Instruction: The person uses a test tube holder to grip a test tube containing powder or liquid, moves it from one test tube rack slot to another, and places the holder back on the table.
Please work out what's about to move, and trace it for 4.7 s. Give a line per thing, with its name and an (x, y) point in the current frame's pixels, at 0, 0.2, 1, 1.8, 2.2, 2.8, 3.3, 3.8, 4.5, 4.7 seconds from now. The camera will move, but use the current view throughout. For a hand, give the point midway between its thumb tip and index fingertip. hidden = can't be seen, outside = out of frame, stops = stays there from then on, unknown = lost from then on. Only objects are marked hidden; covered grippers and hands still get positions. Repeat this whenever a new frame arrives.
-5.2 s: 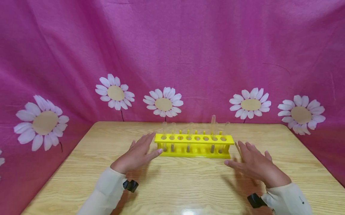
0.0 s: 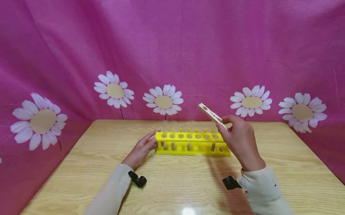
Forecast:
wooden test tube holder: (217, 119) (213, 121) (204, 128) (201, 134) (201, 135) (200, 135) (201, 129) (203, 126) (197, 126) (195, 128)
glass test tube with powder: (190, 136) (190, 136) (190, 136) (190, 136) (190, 135) (190, 135) (191, 127) (191, 122) (185, 122) (185, 124)
right hand: (220, 123) (215, 124) (208, 133) (207, 138) (206, 138) (205, 139) (207, 134) (207, 131) (202, 132) (200, 134)

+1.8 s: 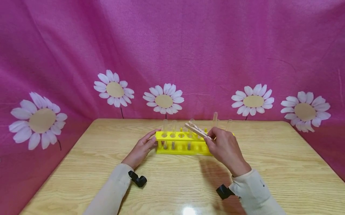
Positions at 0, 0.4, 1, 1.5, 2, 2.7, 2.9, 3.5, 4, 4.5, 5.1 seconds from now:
wooden test tube holder: (202, 133) (201, 134) (201, 135) (202, 128) (203, 125) (197, 126) (196, 127) (195, 131) (193, 133) stops
glass test tube with powder: (191, 134) (191, 134) (191, 134) (191, 127) (192, 121) (186, 121) (185, 123) (184, 129) (183, 132) (183, 134) (182, 135)
right hand: (208, 137) (207, 138) (206, 138) (207, 134) (208, 130) (202, 132) (201, 134) (200, 137) (198, 139) stops

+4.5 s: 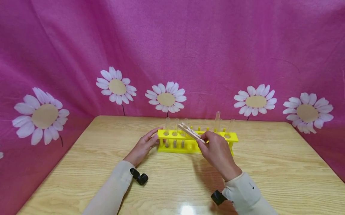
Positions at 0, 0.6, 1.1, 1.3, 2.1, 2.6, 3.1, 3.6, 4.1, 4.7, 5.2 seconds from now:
wooden test tube holder: (194, 134) (194, 135) (194, 132) (196, 129) (204, 125) (213, 126) (227, 119) (240, 118) (249, 129) (249, 140) (248, 146)
right hand: (200, 139) (199, 140) (200, 138) (201, 135) (208, 131) (216, 131) (231, 122) (243, 120) (249, 130) (249, 145) (250, 150)

